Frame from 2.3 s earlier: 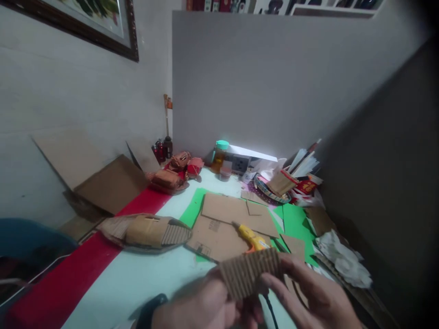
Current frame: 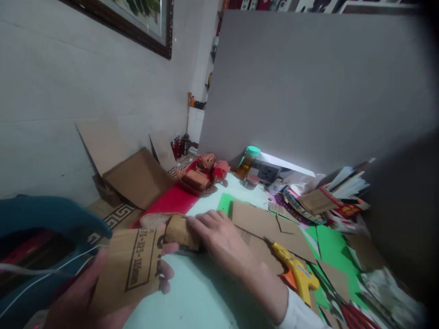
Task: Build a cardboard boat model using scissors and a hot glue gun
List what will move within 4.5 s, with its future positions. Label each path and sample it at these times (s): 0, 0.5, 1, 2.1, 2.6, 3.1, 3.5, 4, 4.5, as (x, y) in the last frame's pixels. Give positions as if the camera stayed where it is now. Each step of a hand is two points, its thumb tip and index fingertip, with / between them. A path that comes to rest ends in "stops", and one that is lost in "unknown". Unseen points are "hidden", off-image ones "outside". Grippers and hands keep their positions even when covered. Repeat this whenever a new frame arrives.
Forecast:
small printed corrugated cardboard square: (129, 267) (139, 262) (196, 272) (307, 267) (279, 294) (264, 273) (268, 280) (289, 310) (283, 308)
arched cardboard boat cabin with windows: (182, 233) (190, 229) (287, 306) (375, 313) (331, 300) (326, 302) (317, 290) (322, 303) outside
left hand: (112, 231)/(143, 229) (123, 236)/(147, 232) (189, 237)/(210, 232) (309, 280)/(296, 224) (281, 256)/(278, 232) (259, 251)/(272, 237) (279, 254)/(261, 222) (295, 277)/(288, 255) (289, 276)/(278, 253)
right hand: (196, 233)/(187, 224) (214, 223)/(199, 207) (313, 288)/(290, 257) outside/(331, 263) (313, 321)/(324, 267) (314, 324)/(343, 273) (311, 301)/(311, 255) (311, 291)/(299, 260) (341, 302)/(306, 260)

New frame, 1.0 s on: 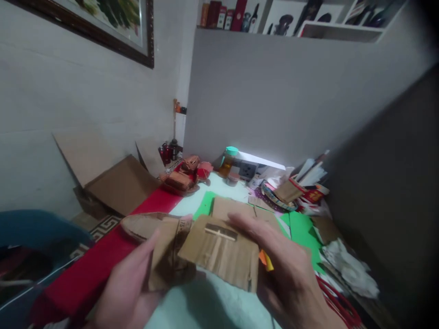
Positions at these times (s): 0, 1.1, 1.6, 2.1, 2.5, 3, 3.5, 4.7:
small printed corrugated cardboard square: (169, 253) (252, 233) (236, 260) (228, 248) (234, 255) (249, 276) (247, 276) (243, 274)
arched cardboard boat cabin with windows: (221, 251) (288, 253) (270, 255) (269, 259) (268, 254) (272, 264) (296, 274) (296, 285)
left hand: (164, 225)/(183, 219) (254, 242)/(246, 202) (238, 230)/(242, 214) (223, 229)/(240, 220) (241, 231)/(232, 209) (253, 248)/(254, 234) (250, 248)/(247, 235) (235, 229)/(246, 232)
right hand: (254, 246)/(231, 222) (319, 287)/(275, 231) (264, 277)/(270, 234) (264, 280)/(280, 235) (265, 264)/(265, 229) (266, 257)/(260, 236) (280, 258)/(263, 234) (276, 254)/(264, 257)

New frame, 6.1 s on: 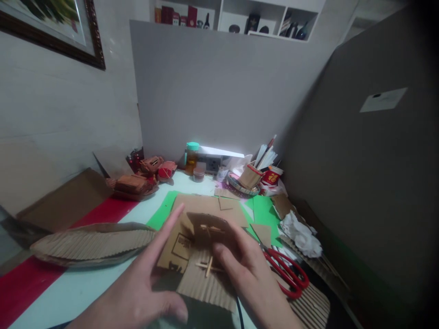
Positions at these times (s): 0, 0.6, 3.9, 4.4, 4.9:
small printed corrugated cardboard square: (177, 247) (178, 254) hidden (237, 258) (183, 281)
arched cardboard boat cabin with windows: (211, 260) (209, 253) hidden (220, 267) (212, 293)
left hand: (184, 308)/(174, 209) (183, 275)/(185, 220) unknown
right hand: (213, 241)/(205, 221) (203, 270)/(214, 212) (240, 274)/(248, 226) (230, 285)/(233, 232) (222, 290)/(220, 233)

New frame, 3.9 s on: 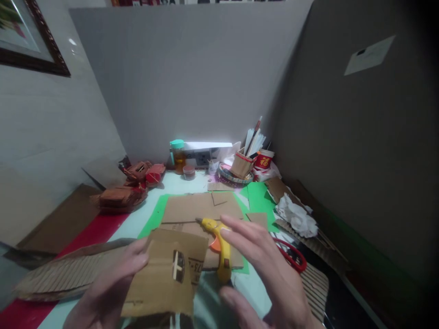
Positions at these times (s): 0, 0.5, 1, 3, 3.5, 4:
small printed corrugated cardboard square: hidden (213, 276) (173, 297) (199, 251) (193, 249) (198, 241)
arched cardboard boat cabin with windows: hidden (192, 293) (199, 309) (208, 265) (199, 262) (198, 261)
right hand: (225, 285)/(226, 232) (208, 307)/(206, 247) (201, 314)/(199, 245) (223, 236)/(209, 223) (209, 241)/(203, 221) (208, 248)/(208, 223)

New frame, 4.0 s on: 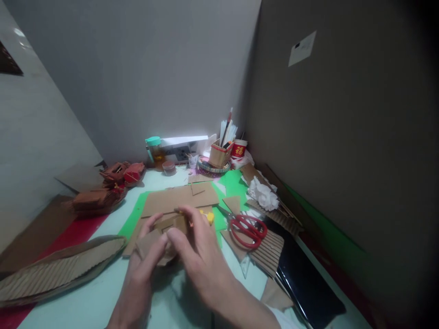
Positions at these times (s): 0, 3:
right hand: (172, 227)/(178, 208) (149, 253)/(164, 226)

